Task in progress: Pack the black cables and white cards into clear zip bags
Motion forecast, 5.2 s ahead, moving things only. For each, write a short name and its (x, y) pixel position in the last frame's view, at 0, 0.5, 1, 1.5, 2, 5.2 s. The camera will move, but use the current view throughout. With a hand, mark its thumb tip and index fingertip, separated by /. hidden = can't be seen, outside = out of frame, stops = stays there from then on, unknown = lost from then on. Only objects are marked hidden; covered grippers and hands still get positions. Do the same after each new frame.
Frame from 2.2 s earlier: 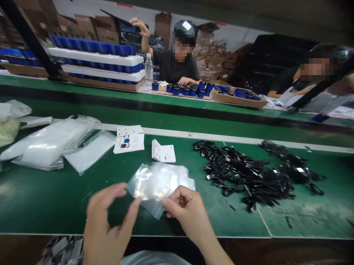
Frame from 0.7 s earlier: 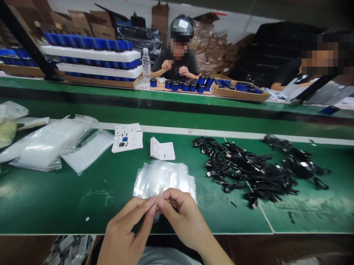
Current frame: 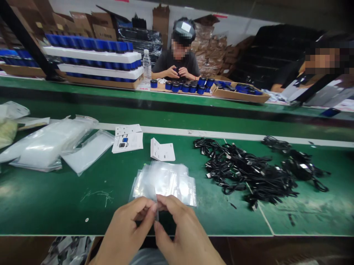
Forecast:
clear zip bag: (157, 200) (155, 194) (146, 187) (140, 186) (139, 184) hidden
left hand: (156, 206)/(156, 217) (144, 208)/(144, 220) (141, 197)/(141, 210) (142, 199)/(141, 213) (133, 193)/(136, 202) unknown
right hand: (160, 222)/(155, 196) (165, 198)/(161, 205) (158, 191)/(161, 193) (145, 143)/(156, 149) (166, 142)/(165, 150) (162, 208)/(172, 201)

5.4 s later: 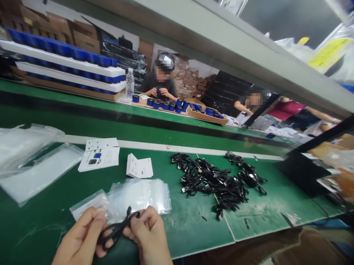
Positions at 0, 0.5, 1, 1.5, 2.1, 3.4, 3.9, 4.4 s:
clear zip bag: (92, 209) (96, 208) (99, 208) (105, 209) (122, 208) (121, 220) (124, 213) (128, 213)
white printed card: (90, 208) (92, 207) (96, 207) (102, 207) (120, 203) (119, 215) (123, 210) (126, 210)
coiled black cable: (118, 229) (125, 240) (116, 253) (136, 230) (132, 234) (123, 221) (124, 217) (130, 214)
left hand: (106, 212)/(104, 222) (112, 211)/(111, 226) (118, 214)/(115, 229) (116, 223)/(118, 232) (119, 240)/(123, 244) (124, 241)/(130, 248) (126, 238)/(131, 245) (126, 236)/(132, 242)
right hand: (131, 218)/(139, 223) (125, 241)/(121, 239) (110, 264)/(115, 241) (133, 226)/(128, 246) (122, 255)/(116, 244) (139, 219)/(138, 234) (140, 227)/(134, 233) (142, 228)/(138, 236)

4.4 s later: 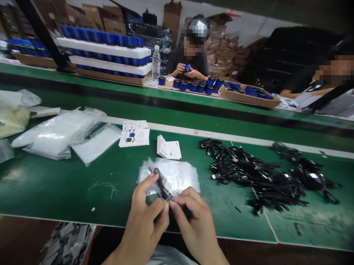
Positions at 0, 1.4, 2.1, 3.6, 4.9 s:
clear zip bag: (160, 185) (157, 193) (160, 194) (158, 211) (159, 204)
white printed card: (159, 183) (148, 191) (152, 194) (157, 214) (159, 204)
coiled black cable: (163, 187) (163, 193) (159, 192) (159, 214) (159, 207)
left hand: (160, 204)/(165, 210) (153, 189)/(146, 179) (150, 192)/(148, 178) (155, 195)/(153, 199) (155, 196)/(158, 203)
right hand: (174, 201)/(171, 207) (179, 197)/(180, 207) (173, 198)/(172, 203) (176, 195)/(176, 203) (156, 203)/(163, 219)

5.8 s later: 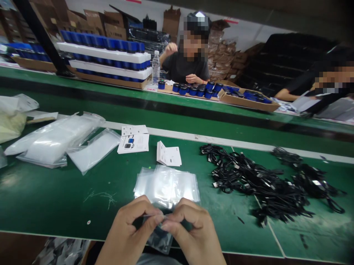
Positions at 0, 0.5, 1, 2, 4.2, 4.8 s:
clear zip bag: hidden (157, 186) (154, 189) (156, 200) (136, 190) (133, 192)
right hand: (162, 218)/(166, 232) (164, 200)/(161, 181) (170, 195)/(162, 198) (153, 214)/(157, 219) (159, 185)/(157, 187) (161, 148)/(161, 148)

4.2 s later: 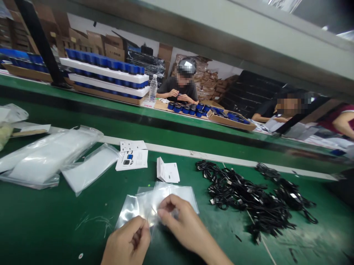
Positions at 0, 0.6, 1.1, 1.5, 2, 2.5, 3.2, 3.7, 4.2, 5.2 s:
clear zip bag: (138, 211) (135, 213) (134, 199) (124, 192) (131, 194) (145, 198) (148, 222) (150, 216) (151, 211) (151, 210)
white printed card: (170, 172) (169, 172) (163, 226) (141, 247) (147, 241) (163, 242) (148, 221) (149, 215) (150, 210) (151, 209)
coiled black cable: hidden hidden hidden hidden hidden hidden hidden hidden (211, 171) (216, 186)
left hand: (147, 223)/(142, 243) (146, 223)/(142, 241) (133, 207)/(137, 216) (120, 205)/(124, 213) (124, 208)/(127, 215) (150, 225)/(150, 232) (163, 251)/(164, 252) unknown
right hand: (162, 205)/(160, 206) (161, 164)/(160, 164) (168, 213)/(170, 227) outside/(160, 211) (145, 250)/outside (165, 245)/outside (164, 236)/(159, 231) (201, 183)/(196, 175) (211, 175)/(207, 166) (215, 194)/(211, 197)

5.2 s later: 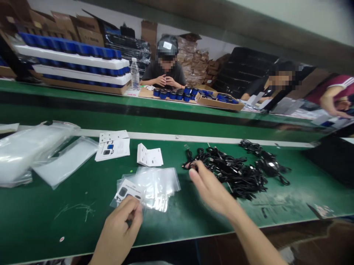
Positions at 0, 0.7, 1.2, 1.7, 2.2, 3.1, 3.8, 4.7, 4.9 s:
clear zip bag: (129, 194) (125, 200) (126, 196) (134, 204) (130, 223) (142, 232) (140, 224) (143, 227) (143, 230)
white printed card: (129, 193) (123, 198) (124, 193) (132, 202) (128, 224) (140, 235) (139, 229) (142, 231) (142, 233)
coiled black cable: (192, 163) (142, 210) (139, 211) (134, 204) (127, 224) (140, 237) (137, 230) (142, 231) (141, 233)
left hand: (142, 206)/(140, 219) (135, 220)/(140, 219) (132, 219)/(137, 221) (138, 231)/(146, 231) (142, 223)/(136, 219) (129, 216)/(129, 223) (129, 207)/(133, 211) (134, 215)/(137, 217) (134, 214)/(138, 217)
right hand: (190, 171)/(188, 175) (147, 215)/(141, 211) (144, 220)/(145, 212) (145, 216)/(146, 204) (140, 226)/(140, 209) (154, 210)/(154, 218) (143, 211)/(142, 221) (156, 211)/(154, 221) (159, 212)/(155, 221)

